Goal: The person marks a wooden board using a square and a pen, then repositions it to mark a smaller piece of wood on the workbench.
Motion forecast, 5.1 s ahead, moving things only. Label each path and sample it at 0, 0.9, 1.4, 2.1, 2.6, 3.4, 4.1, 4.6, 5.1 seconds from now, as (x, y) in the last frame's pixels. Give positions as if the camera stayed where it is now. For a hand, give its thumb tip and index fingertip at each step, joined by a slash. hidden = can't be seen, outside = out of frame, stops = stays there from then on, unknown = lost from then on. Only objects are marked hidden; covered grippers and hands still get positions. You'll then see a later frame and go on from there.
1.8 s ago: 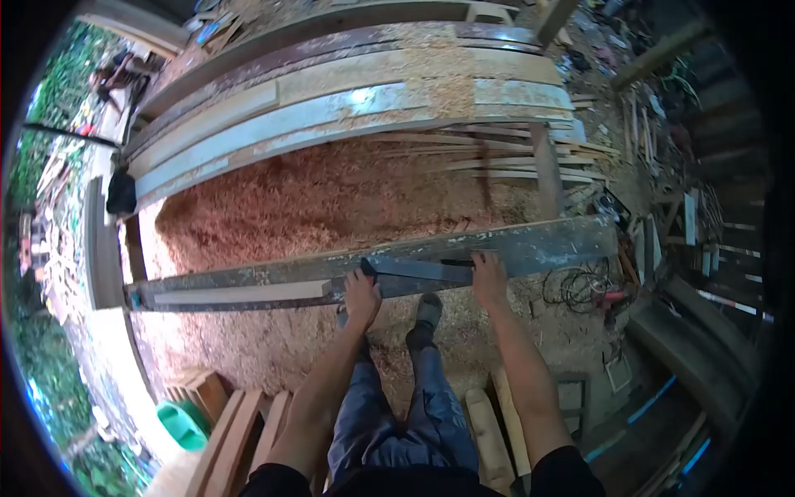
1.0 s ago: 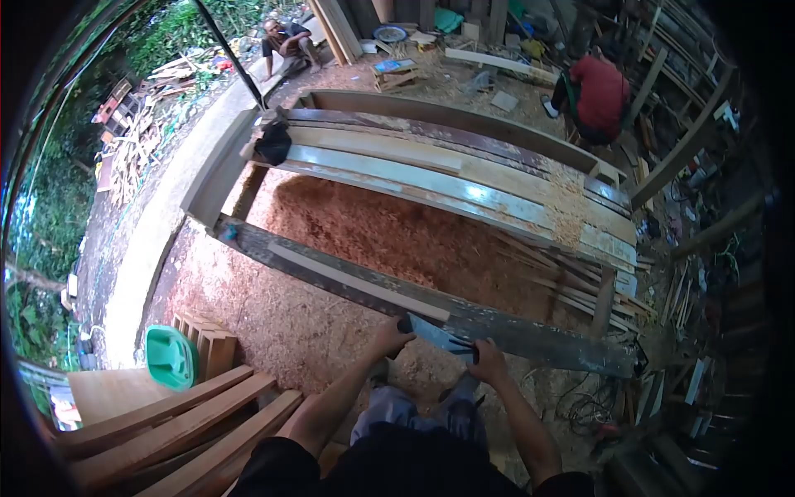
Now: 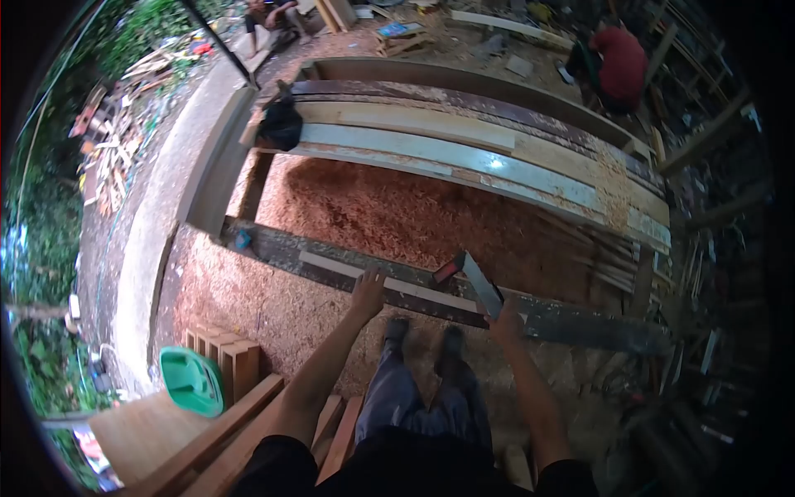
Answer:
metal try square with red and black handle: (478, 281) (480, 277) (481, 295) (478, 288) (411, 256) (388, 201) (463, 261) (457, 312) (450, 303)
black pen: (499, 296) (501, 292) (496, 317) (496, 310) (457, 275) (450, 226) (491, 237) (492, 298) (478, 306)
pale wooden board: (390, 283) (405, 288) (413, 303) (419, 291) (406, 287) stops
left hand: (382, 295)/(383, 274) (382, 291)/(388, 275) (394, 307)/(404, 278) (425, 288)/(420, 261) (418, 234)/(424, 237) (397, 223)/(404, 219) (442, 289)/(444, 283) (429, 345)/(436, 337) (440, 332)/(442, 329)
right hand: (486, 318)/(506, 302) (489, 316)/(506, 307) (479, 335)/(494, 331) (480, 332)/(497, 325) (439, 283)/(444, 287) (423, 215)/(409, 216) (468, 249)/(472, 253) (487, 315)/(484, 322) (473, 311)/(469, 309)

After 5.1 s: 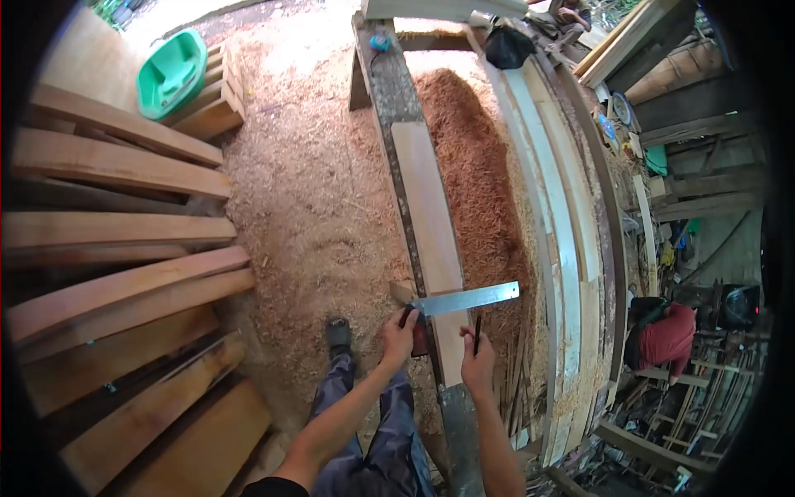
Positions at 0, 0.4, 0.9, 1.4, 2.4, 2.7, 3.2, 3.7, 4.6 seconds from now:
metal try square with red and black handle: (452, 302) (446, 288) (439, 281) (434, 274) (437, 274) stops
black pen: (477, 335) (446, 309) (440, 309) (441, 307) (443, 301) (457, 293) (465, 261) (461, 262) (492, 258)
left hand: (415, 311)/(413, 309) (422, 299)/(417, 297) (423, 293)/(418, 292) stops
right hand: (470, 334)/(466, 328) (454, 305)/(449, 285) (447, 298)/(442, 278) unknown

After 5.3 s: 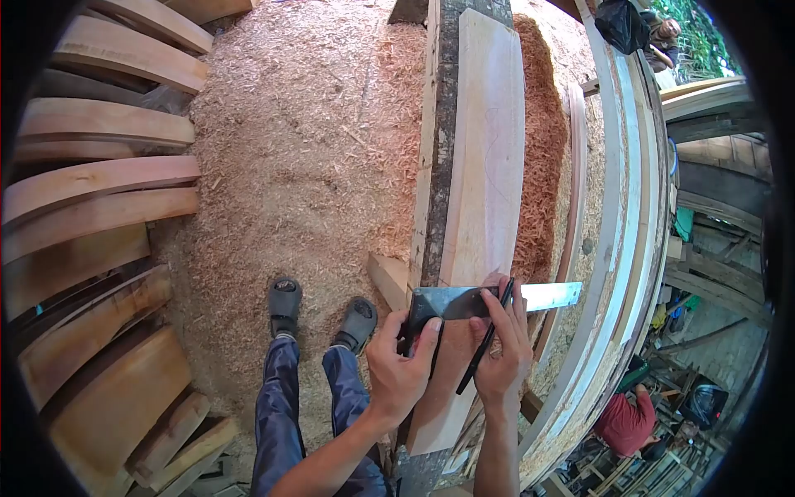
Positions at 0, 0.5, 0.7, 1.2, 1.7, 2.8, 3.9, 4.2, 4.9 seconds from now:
metal try square with red and black handle: (470, 302) (466, 324) (464, 336) (464, 342) (465, 327) (467, 327) (466, 328) (472, 326) (466, 340)
black pen: (486, 339) (480, 357) (476, 369) (475, 375) hidden (536, 367) (530, 330) (572, 326) (486, 374)
left hand: (433, 322)/(420, 316) (431, 345)/(417, 337) (428, 356)/(415, 350) (424, 363)/(412, 352) (427, 348)/(416, 339) (428, 347)/(415, 340) (430, 348)/(415, 341) (430, 347)/(415, 342) (426, 358)/(412, 350)
right hand: (477, 318)/(488, 292) (470, 337)/(482, 313) (467, 351)/(479, 325) (467, 355)/(479, 333) unknown

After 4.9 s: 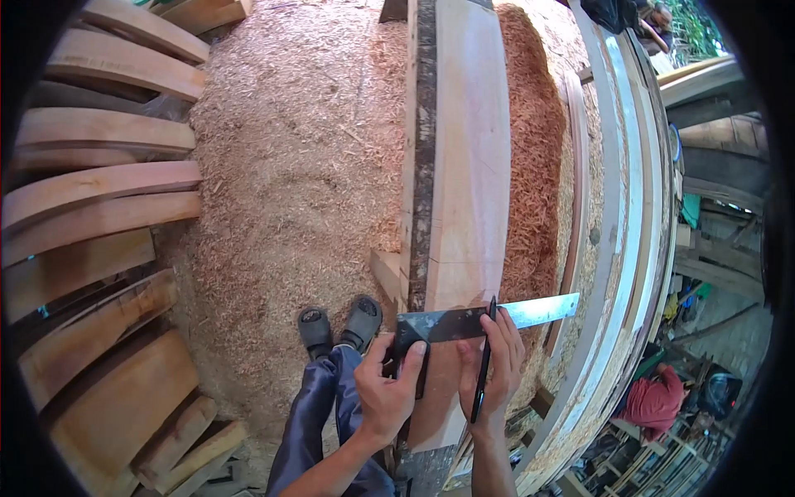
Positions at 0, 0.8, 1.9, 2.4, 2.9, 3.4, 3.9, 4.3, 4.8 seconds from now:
metal try square with red and black handle: (462, 323) (455, 316) (457, 314) (454, 315) (456, 315) (455, 315) (458, 314) (463, 325) (453, 377)
black pen: (484, 360) (482, 350) (531, 314) (514, 309) (519, 312) (514, 317) (537, 317) (482, 355) (462, 405)
left hand: (419, 344)/(406, 336) (420, 338)/(409, 331) (422, 336)/(408, 326) (423, 336)/(408, 327) (422, 336)/(409, 329) (422, 336)/(408, 328) (421, 335)/(407, 327) (418, 346)/(408, 338) (411, 391)/(405, 379)
right hand: (465, 341)/(485, 317) (462, 330)/(482, 306) (490, 315)/(486, 304) (467, 303)/(463, 295) (471, 305)/(470, 296) (465, 305)/(465, 297) (490, 305)/(488, 294) (488, 341)/(490, 318) (476, 390)/(477, 375)

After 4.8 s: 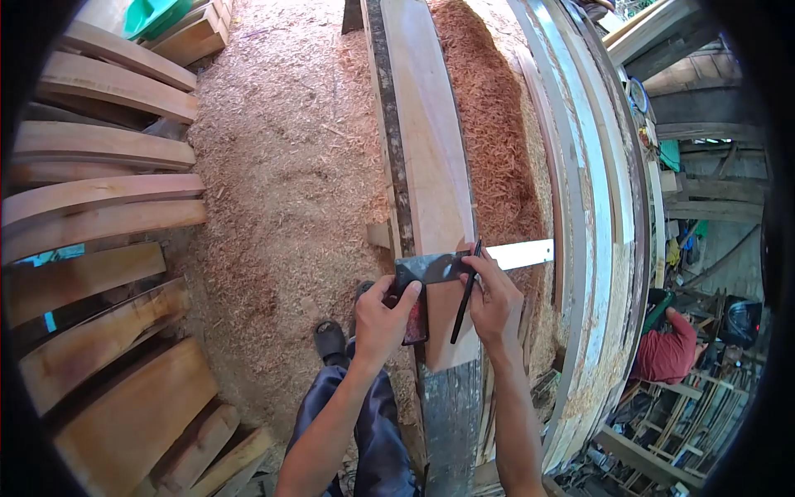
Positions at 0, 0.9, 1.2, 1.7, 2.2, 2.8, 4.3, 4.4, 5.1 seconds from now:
metal try square with red and black handle: (450, 266) (454, 354) (457, 375) (453, 357) (453, 359) (473, 341) (545, 370) (514, 364) (452, 340)
black pen: (466, 294) (467, 378) (469, 394) (466, 374) (465, 373) (484, 368) (421, 448) (400, 442) (373, 327)
left hand: (414, 284)/(408, 282) (423, 373)/(413, 366) (428, 399)/(423, 392) (425, 380)/(420, 374) (424, 377)/(421, 370) (404, 327)/(405, 316) (552, 377)/(540, 366) (510, 354)/(500, 343) (432, 321)/(458, 338)
right hand: (474, 277)/(470, 257) (479, 360)/(470, 347) (479, 383)/(469, 367) (475, 367)/(467, 350) (478, 365)/(469, 352) (495, 355)/(491, 345) (460, 421)/(463, 418) (439, 418)/(441, 416) (410, 334)/(398, 341)

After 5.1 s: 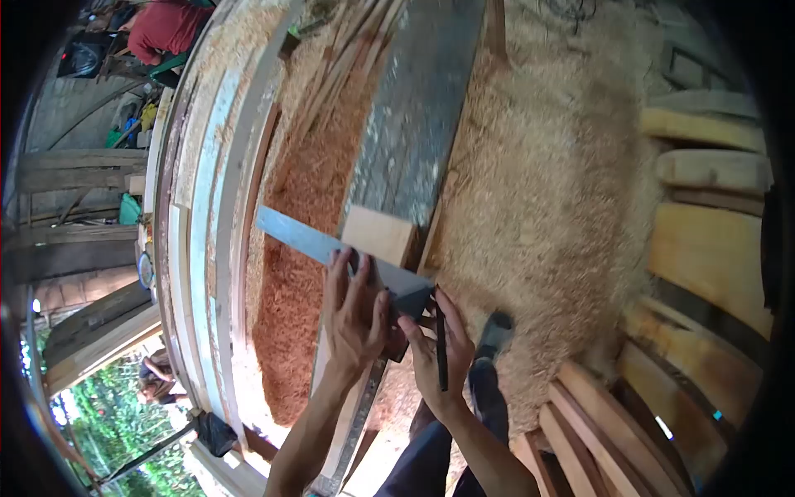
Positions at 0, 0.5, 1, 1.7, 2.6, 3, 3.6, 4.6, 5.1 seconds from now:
metal try square with red and black handle: (369, 265) (372, 260) (366, 253) (369, 258) (347, 246) (321, 244) hidden (342, 248) (367, 253)
black pen: (441, 345) (436, 347) (439, 342) (430, 342) (417, 342) (394, 218) (377, 221) (444, 311) (432, 317)
left hand: (383, 296)/(363, 258) (403, 303)/(359, 246) (399, 300)/(357, 243) (396, 304)/(350, 244) (392, 301)/(352, 242) (370, 293)/(337, 246) unknown
right hand: (409, 318)/(431, 292) (409, 313)/(428, 286) (413, 305)/(433, 280) (410, 307)/(430, 283) (416, 319)/(435, 292) (363, 223)/(362, 221) (346, 228)/(346, 223) (408, 287)/(428, 266) (411, 292)/(436, 264)

